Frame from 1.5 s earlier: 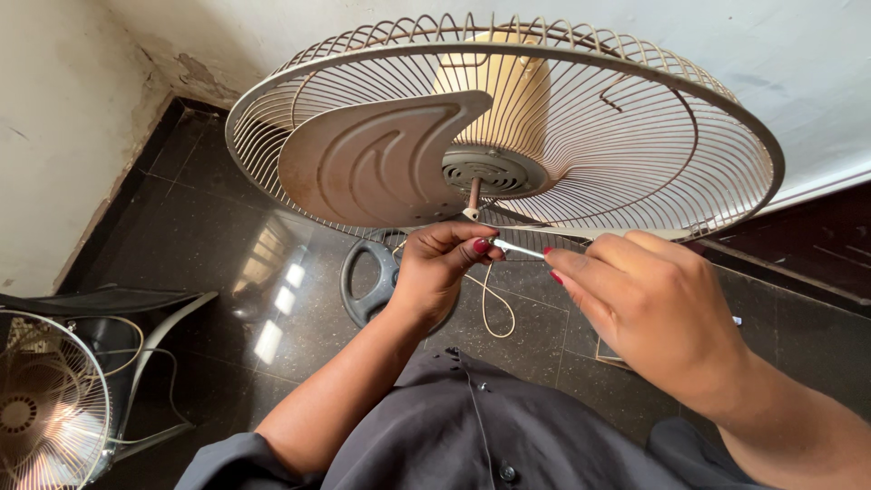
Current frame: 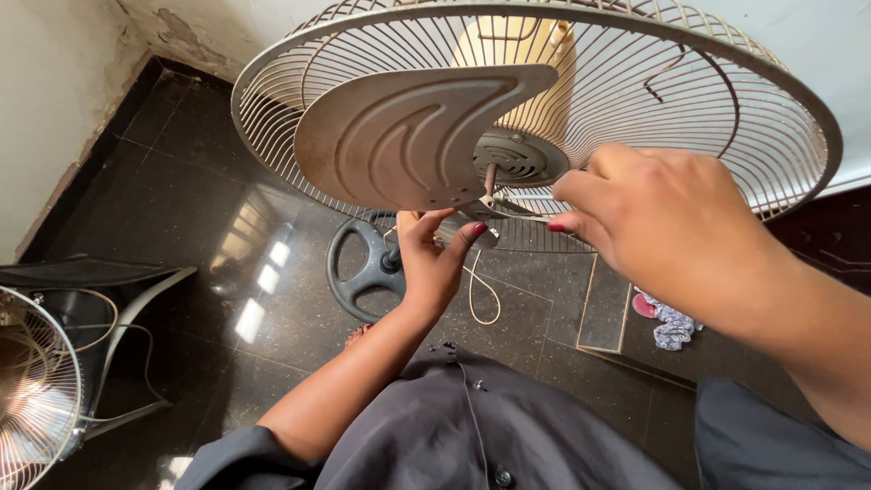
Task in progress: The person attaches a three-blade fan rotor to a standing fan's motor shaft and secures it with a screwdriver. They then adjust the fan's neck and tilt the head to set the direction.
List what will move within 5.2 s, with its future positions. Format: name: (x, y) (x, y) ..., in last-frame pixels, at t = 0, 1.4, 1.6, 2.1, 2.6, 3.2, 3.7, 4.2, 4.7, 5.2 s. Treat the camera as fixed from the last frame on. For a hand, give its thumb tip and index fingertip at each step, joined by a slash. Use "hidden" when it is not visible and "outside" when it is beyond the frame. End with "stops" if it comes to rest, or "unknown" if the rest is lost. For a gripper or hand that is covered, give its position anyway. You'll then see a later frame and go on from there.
yellow-handled screwdriver: (558, 199) (528, 185) (524, 186) (525, 186) (539, 180) (526, 183) (547, 162) (551, 178) (549, 160) (589, 183)
left hand: (482, 227)/(456, 207) (479, 217)/(472, 209) (480, 216)/(474, 211) (480, 217)/(473, 209) (479, 217)/(471, 208) (478, 218)/(470, 210) (479, 218)/(469, 212) (475, 215)/(464, 206) (478, 214)/(471, 202) (474, 207)/(467, 197)
right hand: (560, 228)/(567, 195) (536, 193)/(552, 185) (532, 190)/(545, 182) (526, 188)/(547, 187) (557, 189)/(541, 164) (523, 192)/(552, 160) (530, 173)/(582, 145) (579, 171)/(587, 159) (529, 165)/(549, 112) (607, 175)/(581, 138)

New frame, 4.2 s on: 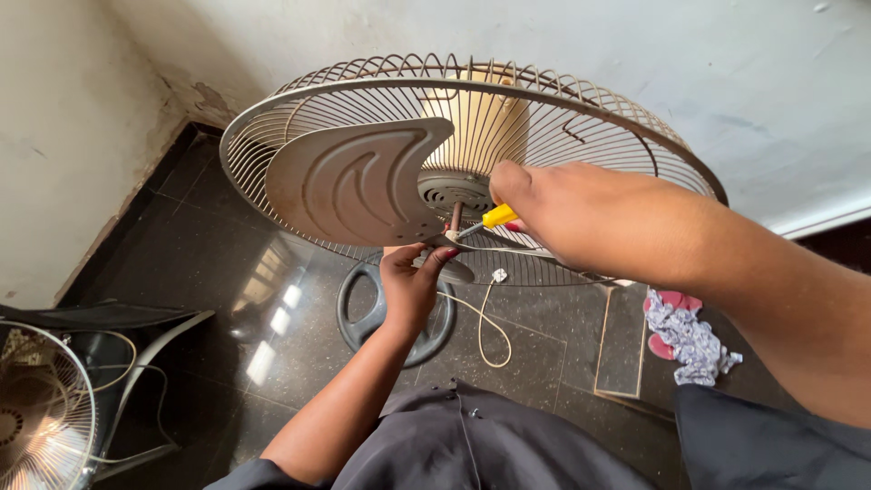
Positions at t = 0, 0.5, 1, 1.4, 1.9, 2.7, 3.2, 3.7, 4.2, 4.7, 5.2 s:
yellow-handled screwdriver: (495, 216) (494, 201) (515, 220) (515, 214) (521, 215) (514, 228) (508, 229) (511, 224) (521, 229) (519, 228) (509, 230)
right hand: (515, 210)/(527, 200) (476, 206)/(494, 162) (529, 213)/(505, 183) (516, 185)/(517, 174) (536, 213)/(524, 188) (520, 227)/(492, 198) (504, 233)/(500, 230) (510, 190)/(547, 203) (522, 242)/(515, 220) (498, 251)/(489, 210) (510, 241)/(503, 218)

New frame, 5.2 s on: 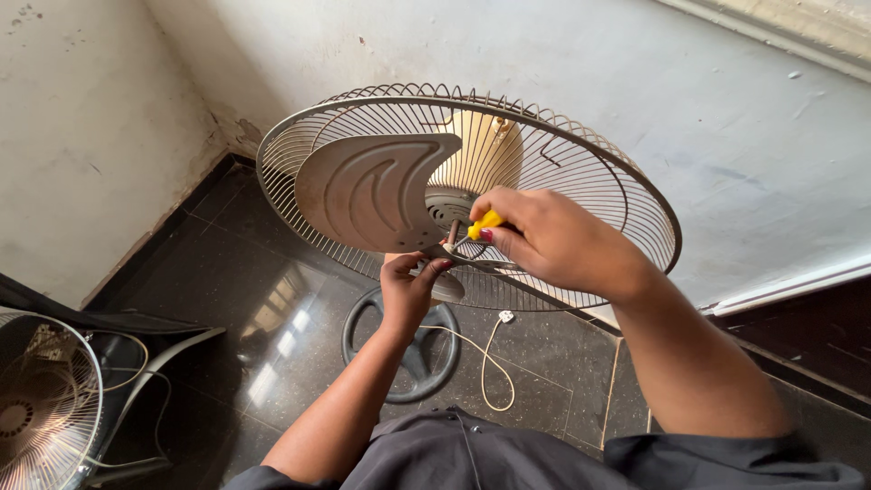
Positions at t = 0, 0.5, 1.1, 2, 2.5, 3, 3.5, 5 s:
right hand: (480, 236)/(477, 219) (462, 232)/(476, 226) (476, 209)/(520, 226) (478, 225)/(515, 230) (475, 246)/(470, 232) (483, 207)/(474, 182) (487, 231)/(484, 216) (476, 234)/(486, 215)

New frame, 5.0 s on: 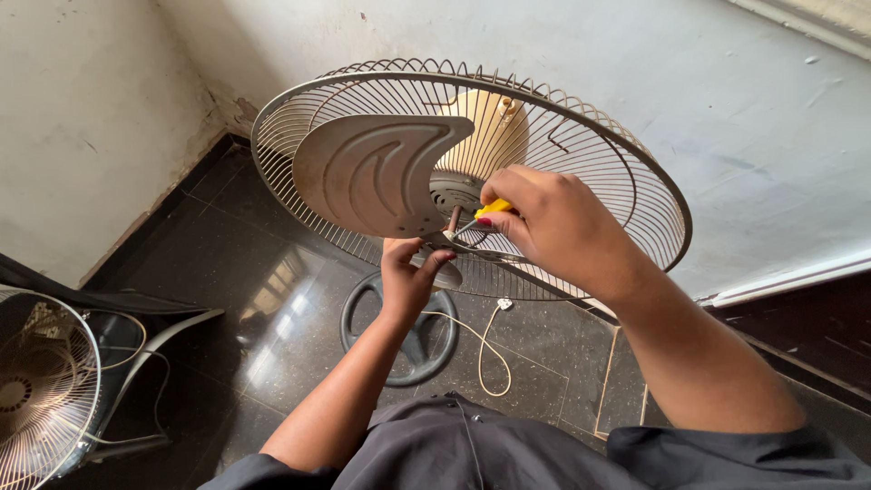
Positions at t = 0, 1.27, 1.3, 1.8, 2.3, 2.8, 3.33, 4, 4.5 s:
yellow-handled screwdriver: (486, 212) (480, 223) (480, 223) (485, 229) (490, 233) (483, 220) (540, 215) (526, 231) (485, 231)
three-blade metal fan rotor: (418, 219) (419, 221) (420, 220) (426, 223) (446, 227) (418, 228) (425, 230) (416, 226) (417, 229)
left hand: (452, 254)/(439, 235) (448, 252)/(443, 241) (448, 251)/(443, 241) (451, 254)/(446, 246) (463, 250)/(455, 257) (446, 249)/(447, 244) (452, 253)/(452, 254) (449, 247)/(447, 243) (445, 250)/(446, 244)
right hand: (477, 221)/(489, 201) (473, 227)/(494, 212) (473, 226)/(487, 209) (515, 225)/(520, 229) (485, 244)/(511, 237) (513, 220)/(500, 219) (542, 234)/(546, 199) (535, 241)/(525, 221) (506, 228)/(497, 226)

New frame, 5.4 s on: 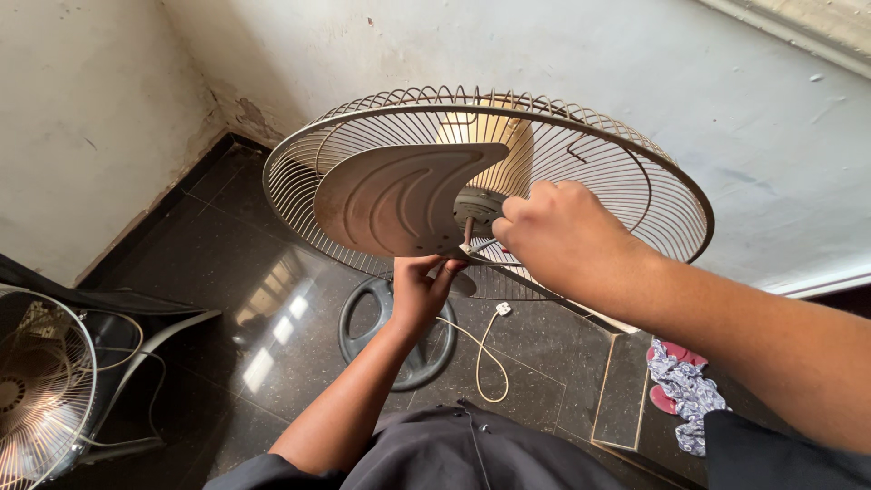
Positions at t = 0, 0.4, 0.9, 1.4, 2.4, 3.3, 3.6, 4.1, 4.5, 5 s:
yellow-handled screwdriver: (497, 241) (495, 242) (492, 238) (498, 237) (506, 240) (501, 245) (507, 244) (819, 230) (721, 253) (719, 253)
three-blade metal fan rotor: (435, 235) (434, 236) (426, 234) (439, 238) (443, 237) (449, 237) (449, 234) (457, 244) stops
standing fan with wire guard and cream motor: (482, 197) (482, 197) (482, 197) (482, 197) (482, 197) (482, 197) (482, 197) (482, 197) (493, 208) (501, 210)
left hand: (459, 259)/(462, 256) (460, 259)/(459, 257) (459, 259)/(457, 256) (464, 261)/(465, 257) (465, 259)/(464, 255) (471, 263)/(469, 256) (470, 259)/(467, 253) (471, 260)/(472, 272) (466, 256)/(472, 268) (474, 258)/(461, 254)
right hand: (530, 240)/(524, 239) (504, 248)/(534, 240) (496, 250)/(530, 239) (535, 236)/(532, 232) (523, 243)/(535, 240) (508, 253)/(538, 240) (508, 255)/(538, 244) (796, 248)/(789, 217) (707, 258)/(694, 224) (710, 256)/(693, 226)

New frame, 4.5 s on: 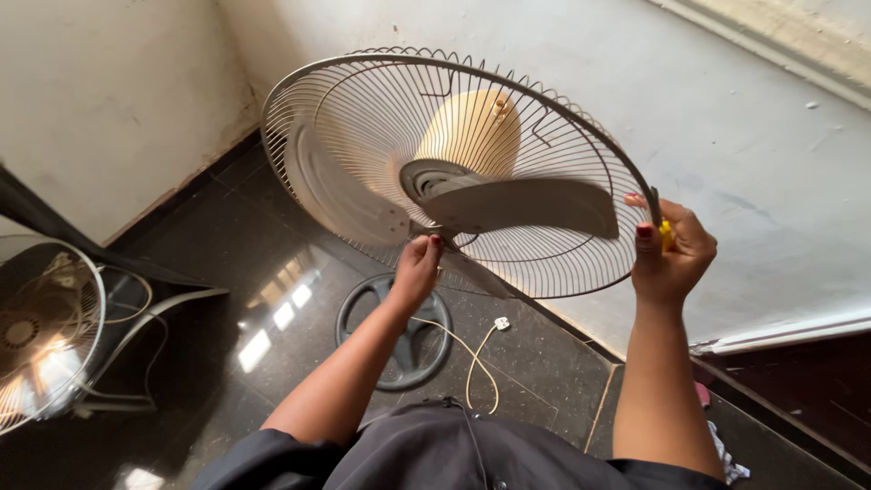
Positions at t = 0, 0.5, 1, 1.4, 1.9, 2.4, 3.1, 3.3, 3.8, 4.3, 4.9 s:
three-blade metal fan rotor: (431, 223) (431, 219) (430, 221) (444, 211) (437, 220) (427, 219) (432, 210) (428, 221) (434, 214) (429, 227) (427, 221)
left hand: (440, 235)/(448, 250) (444, 233)/(434, 230) (445, 236)/(435, 232) (448, 243)/(442, 230) (440, 234)/(448, 243) (502, 274)/(474, 236) (428, 247)/(423, 218) (443, 281)/(419, 233) (465, 265)/(457, 217) (457, 287)/(430, 236) (458, 271)/(432, 209)
right hand: (645, 228)/(644, 204) (647, 227)/(644, 207) (644, 227)/(644, 208) (647, 232)/(643, 216) (656, 235)/(647, 213) (650, 242)/(641, 223) (646, 247)/(635, 226) stops

